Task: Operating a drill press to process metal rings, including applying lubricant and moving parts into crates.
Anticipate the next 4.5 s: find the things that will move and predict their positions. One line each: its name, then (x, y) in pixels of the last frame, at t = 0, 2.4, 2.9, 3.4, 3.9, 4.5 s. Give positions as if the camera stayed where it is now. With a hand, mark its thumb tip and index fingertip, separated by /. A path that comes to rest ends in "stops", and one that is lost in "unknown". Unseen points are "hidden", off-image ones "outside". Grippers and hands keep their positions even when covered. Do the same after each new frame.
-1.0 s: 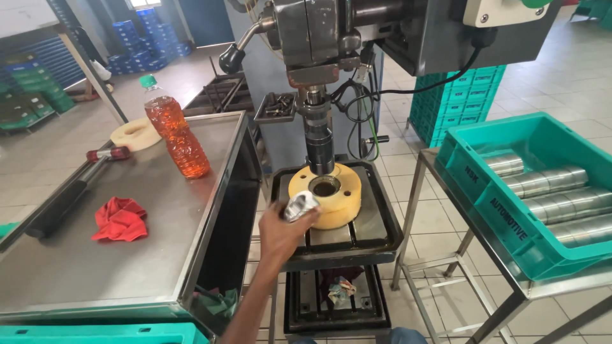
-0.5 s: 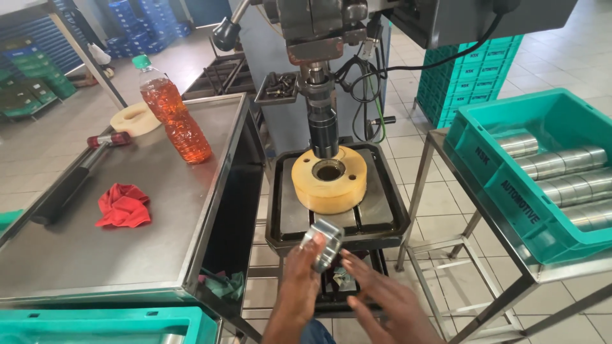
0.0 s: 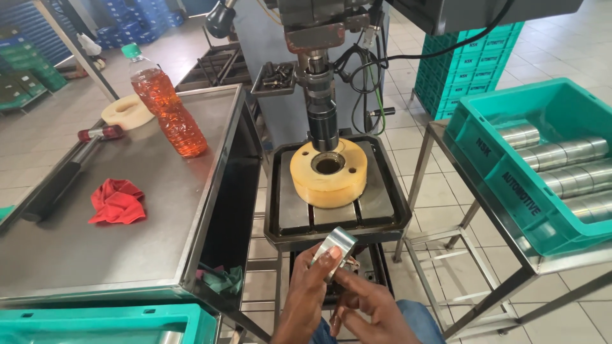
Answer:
shiny steel ring: (334, 253) (535, 138) hidden hidden hidden hidden
shiny steel ring: hidden hidden hidden (173, 324) outside outside
right hand: (343, 313)/(332, 267) (533, 115)/(539, 134) outside/(590, 137) unknown

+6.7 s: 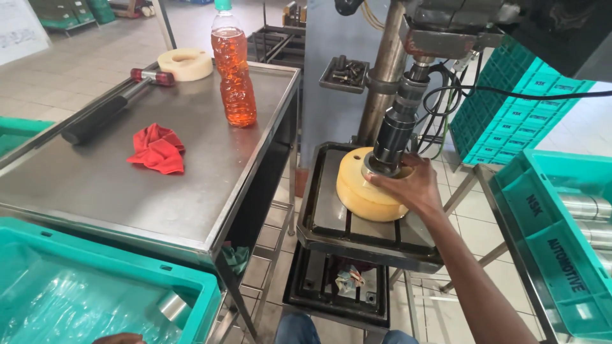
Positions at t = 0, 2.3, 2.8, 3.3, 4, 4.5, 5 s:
shiny steel ring: (173, 307) hidden (124, 265) (325, 285) (344, 265) (329, 201) (330, 202)
right hand: (372, 178)/(387, 160) (484, 251)/(512, 230) (457, 265)/(470, 246) (362, 291)/(342, 276) (361, 276)/(357, 258) (407, 304)/(405, 285) (424, 236)/(429, 224)

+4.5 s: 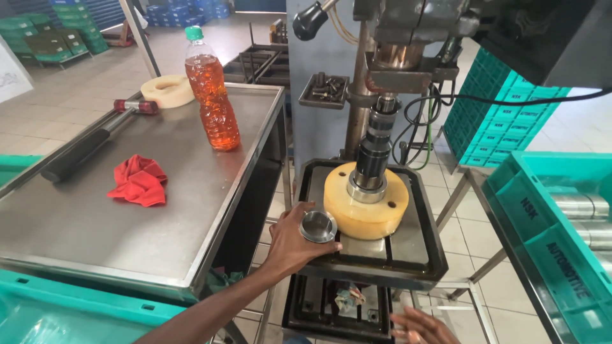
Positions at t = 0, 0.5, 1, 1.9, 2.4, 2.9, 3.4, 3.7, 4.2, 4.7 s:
left hand: (338, 250)/(313, 206) (333, 255)/(316, 208) (316, 255)/(319, 208) (302, 177)/(295, 175) (302, 177)/(293, 179) (308, 194)/(298, 196) (310, 197)/(300, 199) (311, 198)/(301, 200) (319, 217)/(301, 211) (309, 206)/(301, 205)
right hand: (411, 325)/(408, 304) (419, 256)/(422, 242) (376, 196)/(398, 171) (374, 202)/(387, 181) (374, 200)/(388, 178) (374, 201)/(388, 175) (377, 200)/(389, 173) (377, 199)/(388, 170) (377, 199)/(388, 172) (386, 194)/(388, 172)

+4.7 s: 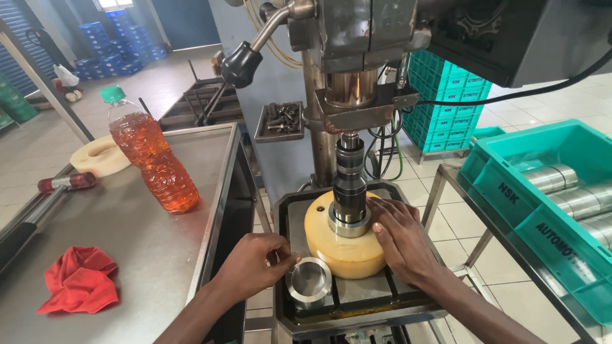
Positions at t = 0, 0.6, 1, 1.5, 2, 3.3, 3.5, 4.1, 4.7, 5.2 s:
right hand: (376, 227)/(371, 200) (382, 224)/(370, 201) (382, 224)/(371, 201) (382, 223)/(372, 200) (381, 224)/(372, 206) (384, 227)/(378, 218) stops

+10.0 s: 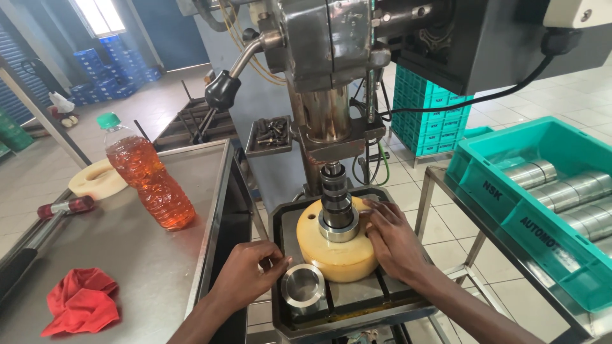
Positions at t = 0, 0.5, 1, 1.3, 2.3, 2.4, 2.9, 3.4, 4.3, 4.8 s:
left hand: (290, 263)/(277, 265) (285, 257)/(273, 259) (297, 232)/(298, 223) (298, 239)/(304, 220) (302, 243)/(312, 217) (304, 246)/(314, 217) (307, 250)/(321, 222) (310, 249)/(319, 222) (307, 243)/(320, 219) (273, 224)/(277, 200)
right hand: (373, 229)/(365, 221) (374, 231)/(367, 219) (379, 227)/(370, 214) (379, 230)/(368, 216) (375, 230)/(364, 213) (374, 230)/(363, 212) (372, 232)/(362, 214) (370, 237)/(362, 217) (366, 238)/(362, 219) (329, 244)/(354, 185)

